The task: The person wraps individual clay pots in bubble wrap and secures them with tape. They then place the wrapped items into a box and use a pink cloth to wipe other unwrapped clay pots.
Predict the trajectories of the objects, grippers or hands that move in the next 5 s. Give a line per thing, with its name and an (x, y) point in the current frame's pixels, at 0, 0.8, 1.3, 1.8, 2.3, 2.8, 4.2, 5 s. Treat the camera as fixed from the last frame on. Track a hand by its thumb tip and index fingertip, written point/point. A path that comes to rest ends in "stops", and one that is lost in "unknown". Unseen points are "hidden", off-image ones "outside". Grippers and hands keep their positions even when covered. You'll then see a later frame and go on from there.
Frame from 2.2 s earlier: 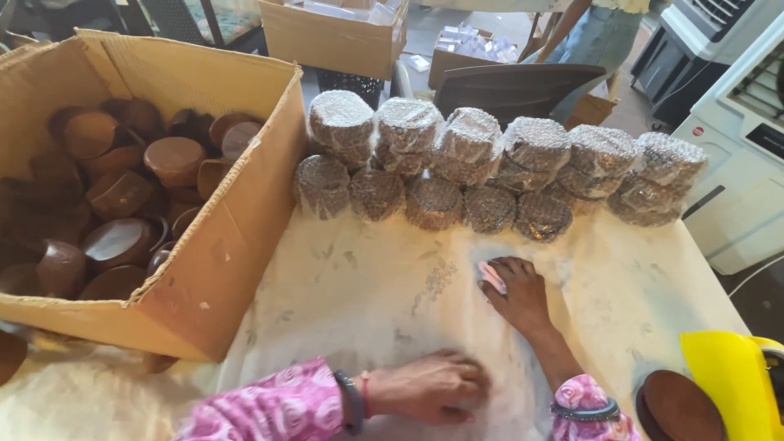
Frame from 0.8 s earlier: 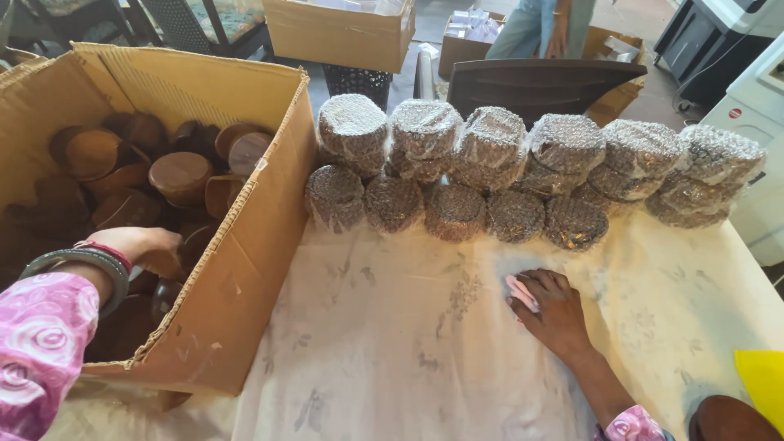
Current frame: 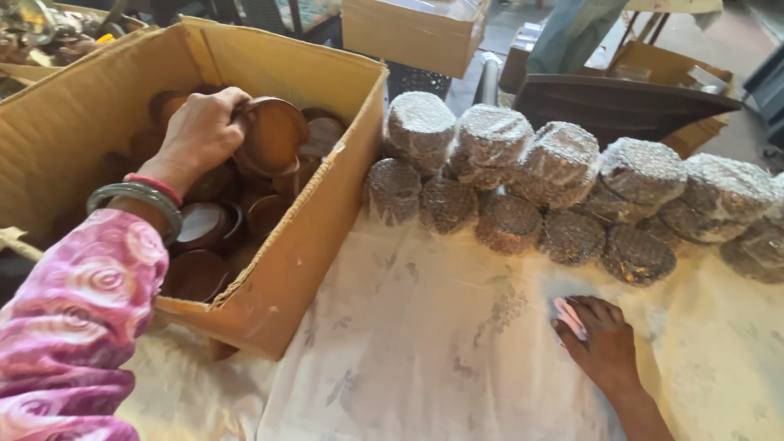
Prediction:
pink cloth: (570, 318) (572, 316) (617, 292) (623, 299) (551, 316) (591, 323) (555, 332) (563, 330)
brown clay pot with notched rim: (271, 137) (247, 126) (228, 96) (496, 289) (522, 311) (560, 316) (540, 320) (544, 331)
left hand: (255, 110)/(253, 103) (225, 100)/(219, 93) (203, 70)/(198, 50) (465, 273)/(516, 232) (519, 286)/(528, 275) (570, 320)/(562, 265) (525, 301)/(541, 316) (551, 305)/(558, 281)
right hand: (559, 325)/(566, 302) (554, 333)/(570, 292) (587, 300)/(630, 287) (604, 305)/(631, 295) (540, 330)/(563, 308) (570, 328)/(571, 306) (552, 344)/(548, 314) (556, 340)/(555, 320)

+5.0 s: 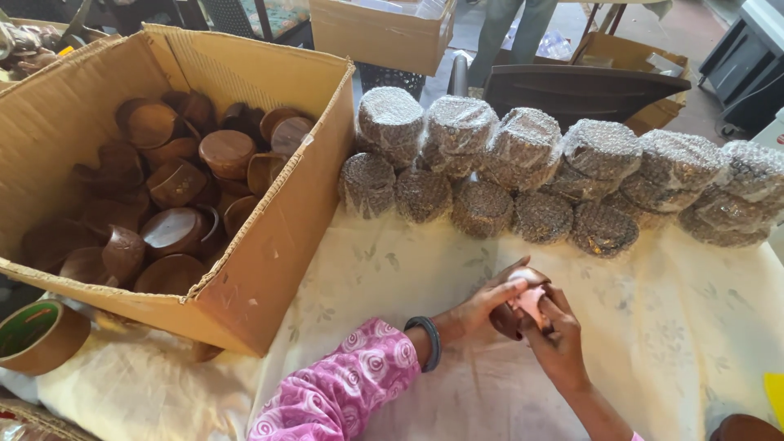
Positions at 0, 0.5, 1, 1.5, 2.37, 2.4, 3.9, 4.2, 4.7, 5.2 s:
pink cloth: (532, 303) (536, 303) (532, 308) (548, 290) (545, 288) (544, 290) (575, 308) (569, 297) (539, 304) (575, 297)
brown clay pot with notched rim: (516, 306) (520, 306) (516, 304) (519, 317) (516, 295) (516, 295) (535, 324) (519, 305) (516, 308) (510, 303)
left hand: (519, 281)/(527, 258) (523, 284)/(532, 266) (517, 281)/(535, 277) (523, 280)/(548, 278) (519, 283)/(521, 250) (520, 284)/(521, 251) (539, 305)/(534, 272) (511, 276)/(540, 277) (519, 275)/(556, 282) (508, 283)/(514, 256)
right hand: (526, 313)/(524, 294) (531, 317)/(529, 285) (520, 321)/(523, 302) (537, 314)/(537, 286) (523, 330)/(515, 305) (521, 332)/(514, 307) (554, 305)/(564, 285) (543, 299)/(551, 293) (527, 327)/(522, 294) (557, 312)/(556, 305)

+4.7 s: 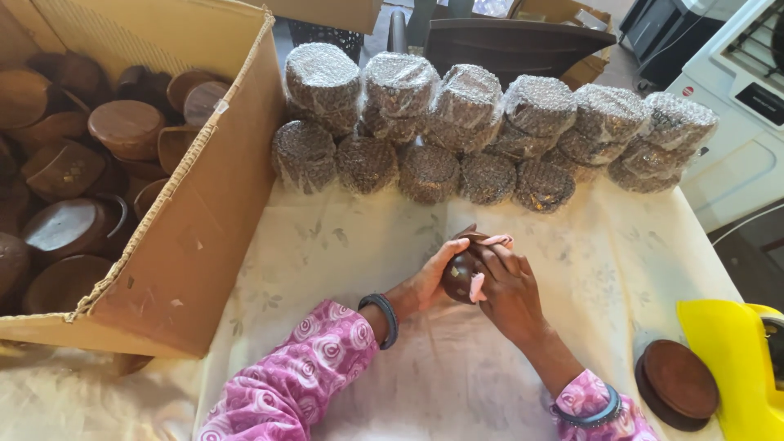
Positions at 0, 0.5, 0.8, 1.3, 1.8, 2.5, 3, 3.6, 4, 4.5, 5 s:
pink cloth: (488, 263) (521, 253) (495, 259) (502, 277) (498, 270) (501, 266) (513, 255) (491, 271) (497, 249) (471, 301) (516, 255)
brown clay pot with notched rim: (466, 269) (460, 265) (462, 288) (466, 305) (476, 293) (470, 280) (483, 271) (480, 251) (466, 282) (464, 260) (489, 282)
left hand: (467, 237)/(502, 240) (457, 245)/(461, 218) (470, 261)/(486, 232) (480, 286)/(500, 245) (484, 281)/(494, 271) (478, 282)/(482, 256) (471, 280)/(486, 248) (471, 265)/(484, 241) (470, 247)/(491, 237) (471, 252)/(471, 212) (500, 288)/(495, 232)
right hand: (477, 287)/(470, 255) (505, 268)/(503, 262) (487, 285)/(485, 248) (483, 280)/(490, 249) (498, 269)/(497, 243) (481, 293)/(498, 243) (514, 250)/(504, 241) (498, 272)/(497, 254) (472, 295)/(470, 280) (474, 293)/(467, 277) (507, 263)/(513, 238)

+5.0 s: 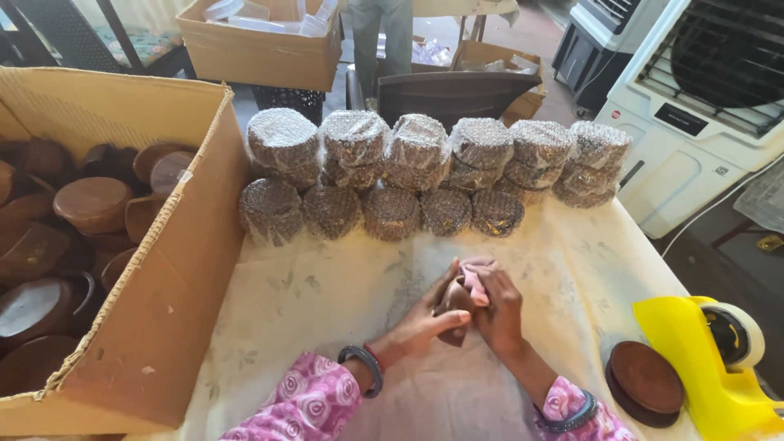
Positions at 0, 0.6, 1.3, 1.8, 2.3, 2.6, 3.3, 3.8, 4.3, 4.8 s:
pink cloth: (474, 281) (468, 285) (453, 291) (446, 324) (445, 330) (484, 276) (476, 286) (474, 283) (452, 317) (448, 338)
brown clay pot with notched rim: (454, 310) (446, 310) (429, 281) (448, 294) (445, 294) (434, 287) (450, 320) (442, 289) (441, 287) (442, 294)
left hand: (464, 314)/(455, 262) (455, 315)/(458, 264) (424, 270)/(438, 255) (443, 283)/(448, 256) (444, 287)/(449, 257) (424, 268)/(441, 262) (455, 300)/(471, 278) (432, 278)/(449, 265) (437, 283)/(452, 264) (458, 318)/(445, 258)
right hand: (468, 289)/(469, 265) (463, 297)/(469, 268) (451, 307)/(457, 278) (443, 329)/(435, 298) (443, 324)/(442, 308) (475, 294)/(474, 274) (462, 305)/(469, 274) (474, 287)/(474, 278) (442, 313)/(442, 299) (448, 333)/(440, 312)

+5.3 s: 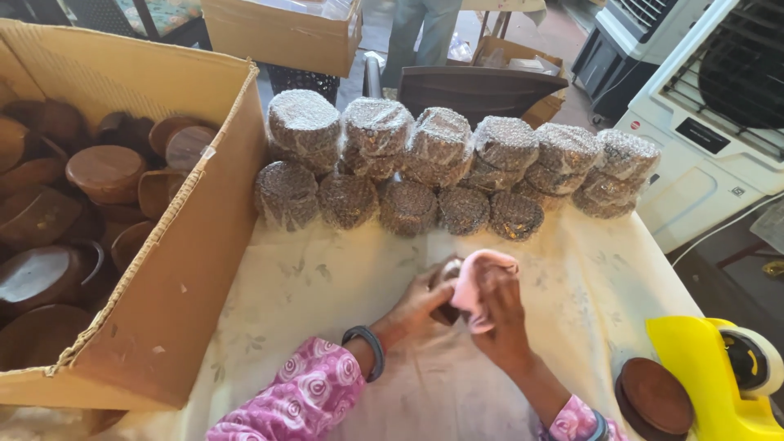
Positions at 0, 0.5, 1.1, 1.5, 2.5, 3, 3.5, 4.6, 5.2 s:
pink cloth: (478, 284) (487, 282) (500, 274) (491, 280) (481, 286) (499, 277) (492, 279) (512, 274) (470, 303)
brown clay pot with notched rim: (447, 294) (462, 294) (459, 285) (459, 309) (454, 292) (442, 279) (463, 302) (455, 278) (437, 270)
left hand: (457, 284)/(462, 265) (472, 313)/(467, 258) (465, 304)/(457, 250) (475, 313)/(483, 268) (455, 278)/(470, 262) (431, 265)/(438, 242) (462, 311)/(470, 256) (436, 262)/(462, 263) (423, 257)/(446, 254)
right hand: (475, 305)/(484, 265) (479, 290)/(483, 264) (499, 287)/(496, 268) (484, 294)/(487, 266) (464, 308)/(462, 278) (490, 289)/(489, 269) (490, 291)/(492, 260) (506, 284)/(509, 268) (463, 310)/(458, 296)

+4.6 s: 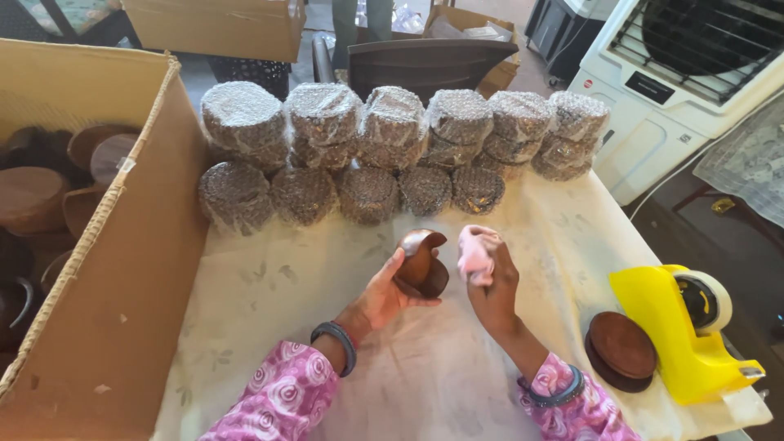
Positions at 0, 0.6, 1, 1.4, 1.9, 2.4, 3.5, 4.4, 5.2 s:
pink cloth: (477, 255) (440, 287) (443, 290) (476, 259) (445, 270) (431, 274) (460, 262) (464, 266) (457, 261)
brown clay pot with notched rim: (421, 265) (402, 259) (413, 270) (424, 279) (414, 278) (416, 285) (431, 275) stops
left hand: (400, 251)/(428, 248) (385, 248)/(410, 241) (394, 247)/(407, 227) (393, 244)/(394, 277) (394, 248)/(409, 273) (409, 258)/(431, 267) (434, 311)/(446, 265) (429, 297)/(440, 268) (429, 299)/(437, 270)
right hand: (472, 265)/(473, 249) (433, 296)/(427, 281) (413, 304)/(425, 281) (475, 251)/(462, 252) (448, 267)/(443, 254) (426, 297)/(421, 262) (457, 257)/(450, 248) (462, 262)/(454, 253) (456, 270)/(457, 264)

